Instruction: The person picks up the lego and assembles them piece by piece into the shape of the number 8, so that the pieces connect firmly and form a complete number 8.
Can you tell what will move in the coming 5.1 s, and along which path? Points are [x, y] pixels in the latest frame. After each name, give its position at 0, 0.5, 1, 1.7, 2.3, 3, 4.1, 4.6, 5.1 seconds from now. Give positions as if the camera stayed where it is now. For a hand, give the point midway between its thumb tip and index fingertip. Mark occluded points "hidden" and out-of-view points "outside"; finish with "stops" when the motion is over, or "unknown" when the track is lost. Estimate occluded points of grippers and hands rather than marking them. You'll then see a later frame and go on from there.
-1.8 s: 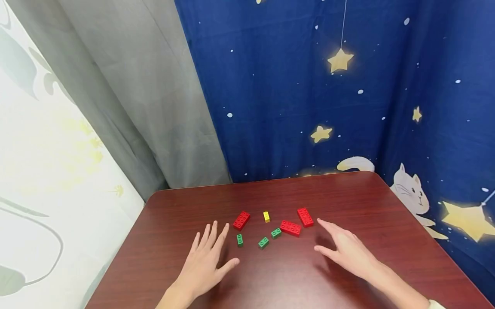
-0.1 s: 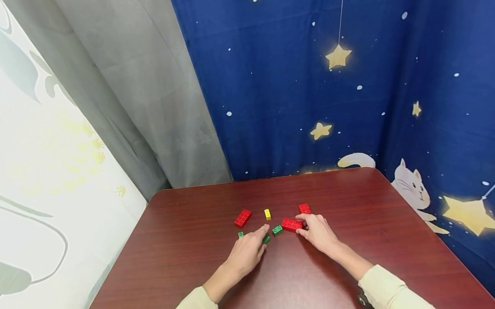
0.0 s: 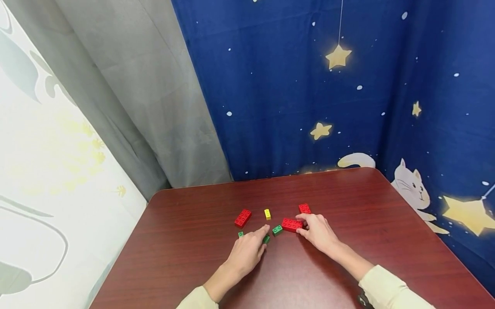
red lego brick: [292, 225] [292, 225] [286, 232] [279, 245] stops
right hand: [293, 225] [293, 225] [286, 233] [278, 243] stops

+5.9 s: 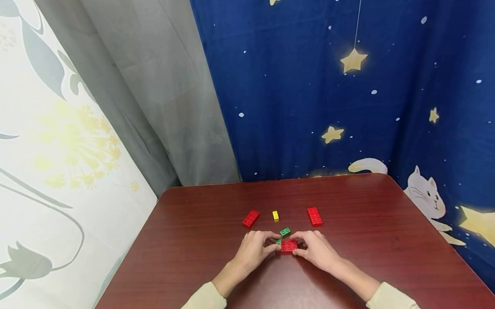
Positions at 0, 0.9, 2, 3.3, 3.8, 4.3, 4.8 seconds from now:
small green lego brick: [285, 232] [285, 232] [285, 232] [286, 231] [293, 226] [296, 231] [297, 241]
right hand: [286, 247] [286, 243] [281, 232] [281, 232] [288, 228] [291, 233] [291, 243]

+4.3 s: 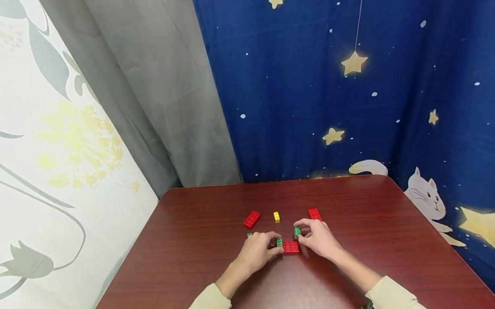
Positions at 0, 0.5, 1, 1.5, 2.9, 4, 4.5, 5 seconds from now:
small green lego brick: [297, 232] [298, 241] stops
right hand: [292, 233] [292, 243] [291, 245] [291, 245] [288, 243] stops

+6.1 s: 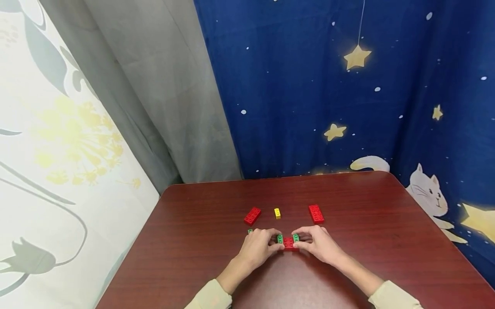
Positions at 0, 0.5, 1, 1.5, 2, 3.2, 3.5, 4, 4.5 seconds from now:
red lego brick: [252, 215] [252, 215] [252, 215] [253, 215] [253, 215] [264, 213] [274, 217] [284, 228] [287, 233]
left hand: [279, 243] [275, 233] [253, 208] [247, 214] [248, 217] [256, 216] [265, 220] [274, 229] [278, 234]

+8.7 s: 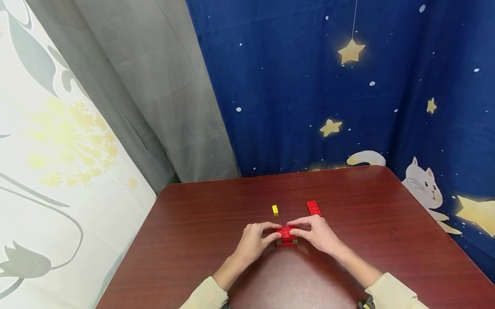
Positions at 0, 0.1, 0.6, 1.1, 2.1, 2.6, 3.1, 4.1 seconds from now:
left hand: [278, 232] [278, 232] [278, 232] [278, 232] [276, 233] [249, 221] [245, 228] [246, 230]

